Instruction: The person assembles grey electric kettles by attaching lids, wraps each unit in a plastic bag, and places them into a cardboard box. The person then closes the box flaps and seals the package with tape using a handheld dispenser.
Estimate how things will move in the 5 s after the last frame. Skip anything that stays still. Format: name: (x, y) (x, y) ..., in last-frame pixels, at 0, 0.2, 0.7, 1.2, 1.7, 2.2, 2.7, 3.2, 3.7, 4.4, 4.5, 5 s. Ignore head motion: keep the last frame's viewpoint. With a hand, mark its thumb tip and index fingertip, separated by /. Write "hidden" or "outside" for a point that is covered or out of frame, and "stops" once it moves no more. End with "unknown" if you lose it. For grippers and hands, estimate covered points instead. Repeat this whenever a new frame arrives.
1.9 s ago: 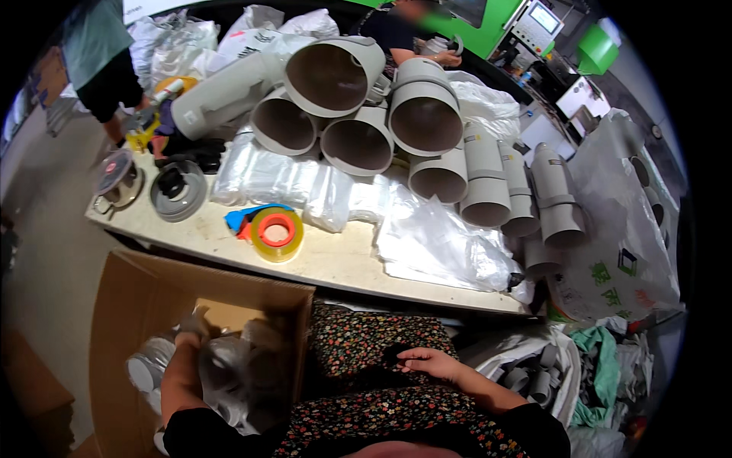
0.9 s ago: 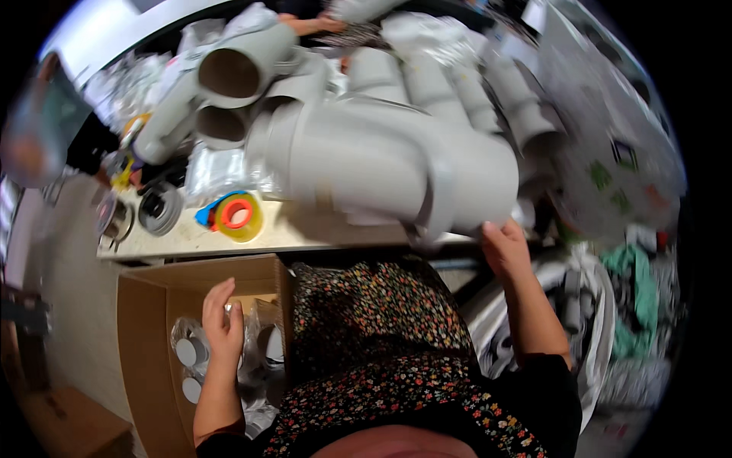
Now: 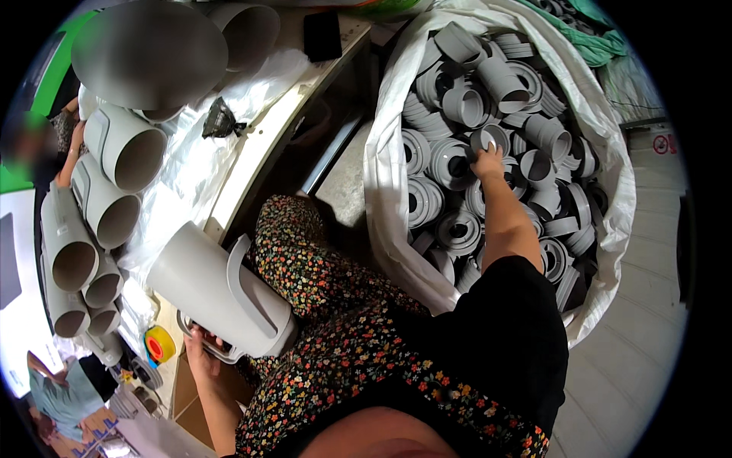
grey kettle body: (223, 292) (209, 295) (188, 287) (234, 283) (263, 288) (231, 306) (225, 306) (208, 316) (245, 307) (252, 313) (257, 308) (256, 307)
round grey lid: hidden hidden hidden (431, 208) (297, 198) (241, 210) (211, 231) (166, 264) (243, 240) (252, 249) (259, 241) (261, 234)
clear plastic bag: hidden hidden hidden hidden hidden hidden hidden hidden (141, 278) (145, 282) (136, 312) (149, 271)
small grey plastic cup: (491, 142) (443, 153) hidden hidden hidden hidden hidden hidden hidden hidden hidden hidden
left hand: (192, 329)/(196, 322) (172, 337)/(180, 333) (167, 348)/(161, 328) (212, 347)/(204, 328) (249, 352)/(232, 325) (233, 338)/(213, 309) (256, 364)/(247, 344) (274, 349)/(265, 327) (196, 338)/(205, 284) (209, 342)/(210, 296) (201, 327)/(198, 286) (150, 255)/(134, 250)
right hand: (475, 166)/(479, 153) (444, 166)/(453, 141) (367, 229)/(367, 216) (435, 196)/(446, 172) (313, 234)/(280, 150) (253, 304)/(202, 255) (236, 317)/(182, 284) (180, 320)/(146, 287) (126, 260)/(142, 255) (162, 212)/(175, 221) (165, 239)/(185, 248) (177, 173)/(189, 194)

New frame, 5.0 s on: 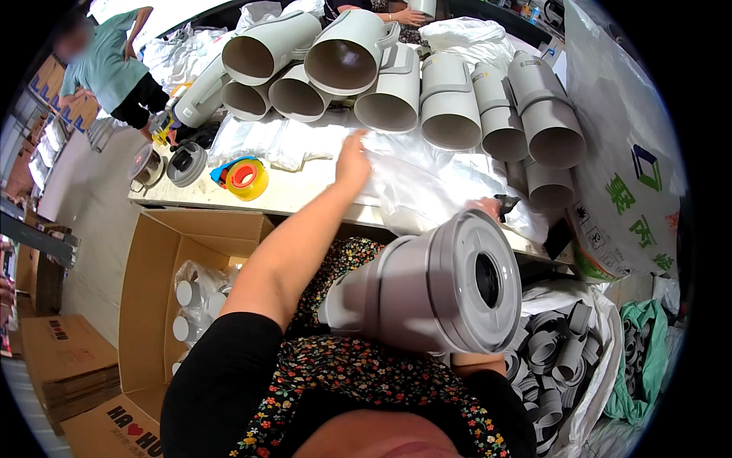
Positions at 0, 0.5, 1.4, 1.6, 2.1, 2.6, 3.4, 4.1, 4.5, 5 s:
grey kettle body: (400, 292) (400, 252) (193, 282) (197, 291) (238, 297) (265, 288) (262, 275) (274, 285) (283, 290) (263, 275)
round grey lid: (478, 281) (445, 181) (215, 194) (227, 249) hidden hidden hidden hidden hidden hidden
clear plastic bag: (417, 185) (400, 237) (185, 276) (197, 300) (240, 297) (266, 289) (262, 281) (274, 288) (282, 292) (264, 276)
left hand: (366, 155)/(365, 136) (327, 274)/(332, 269) (154, 307)/(146, 287) (215, 286)/(209, 277) (277, 281)/(277, 281) (273, 258)/(272, 245) (226, 259)/(236, 258) (241, 284)/(233, 281) (262, 287)/(264, 288) (251, 268)/(252, 264)
right hand: (502, 203)/(490, 217) (440, 320)/(438, 315) (379, 252)/(373, 250) (386, 266)/(383, 262) (384, 269)/(381, 265) (390, 271)/(387, 268) (386, 276)/(382, 273) (395, 278)/(391, 273) (388, 276)/(383, 271) (381, 275)/(376, 270)

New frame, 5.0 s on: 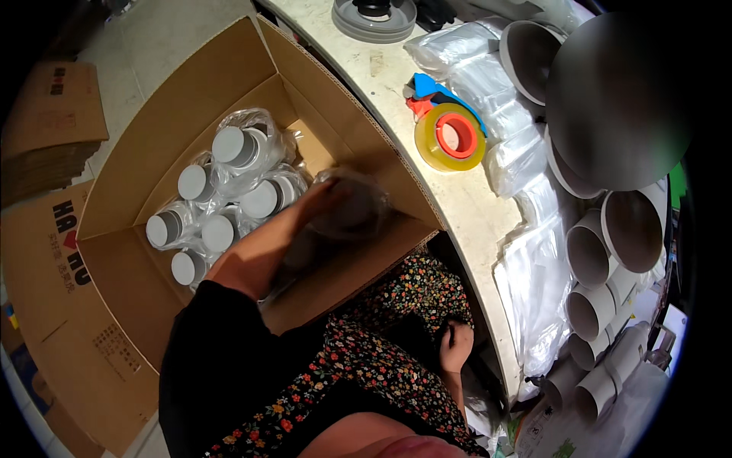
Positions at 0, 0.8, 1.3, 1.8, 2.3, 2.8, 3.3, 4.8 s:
grey kettle body: (347, 204) (367, 206) stops
grey kettle body: (634, 227) (625, 225) (472, 410) (475, 307) (489, 289) (497, 340) (494, 334) (486, 349)
clear plastic bag: (347, 206) (366, 212) stops
white woven sack of grey parts: hidden (424, 447) (424, 447) (424, 447) (424, 447) (424, 447) (426, 449) outside
left hand: (344, 192)/(343, 181) (386, 209)/(395, 192) (483, 404)/(535, 391) (516, 316)/(521, 296) (479, 292)/(473, 293) (475, 369)/(489, 335) (463, 361)/(483, 323) (461, 350)/(481, 323)
right hand: (450, 331)/(451, 323) (608, 279)/(611, 266) (495, 404)/(499, 404) (460, 411)/(463, 411) (464, 422)/(468, 421) (459, 404)/(468, 400) (481, 411)/(472, 408) (438, 442)/(439, 430)

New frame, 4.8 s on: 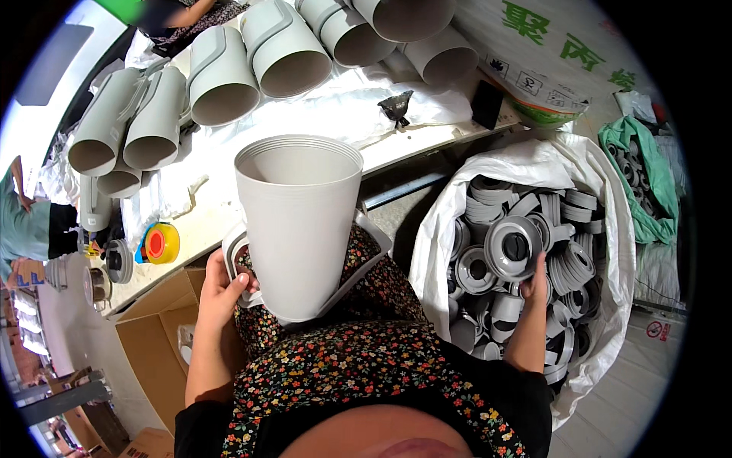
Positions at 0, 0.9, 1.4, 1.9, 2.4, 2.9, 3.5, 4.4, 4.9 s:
grey kettle body: (297, 227) (341, 231) (348, 230) (326, 231) (337, 241) (353, 242) (355, 262) (332, 206) (217, 281)
round grey lid: (514, 247) (400, 163) (398, 167) (337, 153) (377, 187) (402, 206) (425, 224) (335, 139) (197, 184)
clear plastic bag: hidden hidden hidden hidden hidden (282, 147) (294, 148) (325, 184) (231, 267)
left hand: (249, 274)/(240, 248) (299, 267)/(295, 235) (294, 261)/(292, 237) (296, 284)/(295, 265) (240, 239)/(252, 227) (281, 240)/(308, 209) (326, 180)/(317, 166) (283, 291)/(281, 280) (199, 308)/(183, 296)
right hand: (541, 251)/(530, 244) (411, 214)/(415, 179) (416, 224)/(419, 187) (363, 188)/(348, 147) (427, 252)/(392, 215) (312, 128)/(314, 119) (331, 150)/(327, 165) (364, 292)/(352, 272) (307, 304)/(279, 302)

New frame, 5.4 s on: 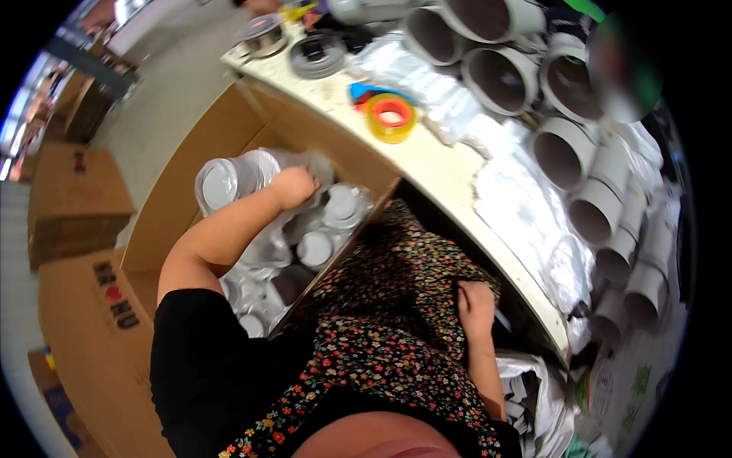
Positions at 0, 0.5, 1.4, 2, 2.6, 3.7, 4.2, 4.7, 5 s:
grey kettle body: (252, 185) (264, 176) (297, 176) stops
grey kettle body: (650, 273) (650, 273) (650, 273) (630, 308) (462, 305) (500, 256) (493, 363) (505, 366) (508, 369)
round grey lid: hidden hidden hidden hidden hidden (493, 411) (551, 408) (566, 413) (570, 424)
clear plastic bag: (258, 197) (266, 183) (300, 182) stops
left hand: (305, 193)/(304, 191) (322, 199)/(320, 194) (338, 200)/(340, 192) (473, 265)/(492, 261) (476, 292)/(484, 266) (488, 245)/(495, 202) (471, 356)/(499, 335) (479, 340)/(500, 320) (478, 312)/(491, 301)
right hand: (465, 290)/(464, 285) (456, 294)/(456, 289) (505, 297)/(509, 290) (611, 344)/(615, 330) (463, 413)/(479, 417) (481, 401)/(494, 406) (518, 413)/(547, 407) (518, 414)/(554, 401) (514, 434)/(556, 419)

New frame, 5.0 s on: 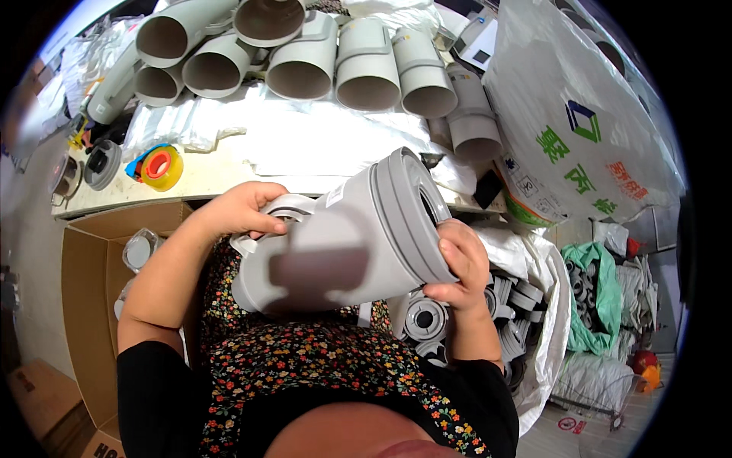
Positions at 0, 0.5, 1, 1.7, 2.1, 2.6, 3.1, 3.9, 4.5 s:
grey kettle body: (337, 246) (325, 234) (323, 250) (323, 241) (323, 268) (323, 268) (319, 210) (108, 309) (117, 288)
round grey lid: (416, 215) (376, 177) (386, 214) (352, 187) (378, 240) (378, 240) (351, 140) (80, 258) hidden
clear plastic bag: hidden hidden (308, 145) (289, 146) (278, 135) (297, 145) (327, 174) (111, 313) (117, 285)
left hand: (287, 233)/(296, 218) (301, 279)/(302, 269) (238, 205)/(243, 192) (282, 244)/(296, 204) (310, 205)/(311, 182) (314, 145)/(315, 140) (252, 284)/(253, 270) (84, 320)/(76, 315) (149, 257)/(151, 258)
right hand: (422, 290)/(438, 237) (395, 208)/(395, 169) (414, 286)/(411, 233) (323, 145)/(319, 150) (333, 150)/(328, 157) (419, 168)/(408, 161) (338, 304)/(335, 288) (262, 269)/(254, 259) (262, 236)/(257, 235)

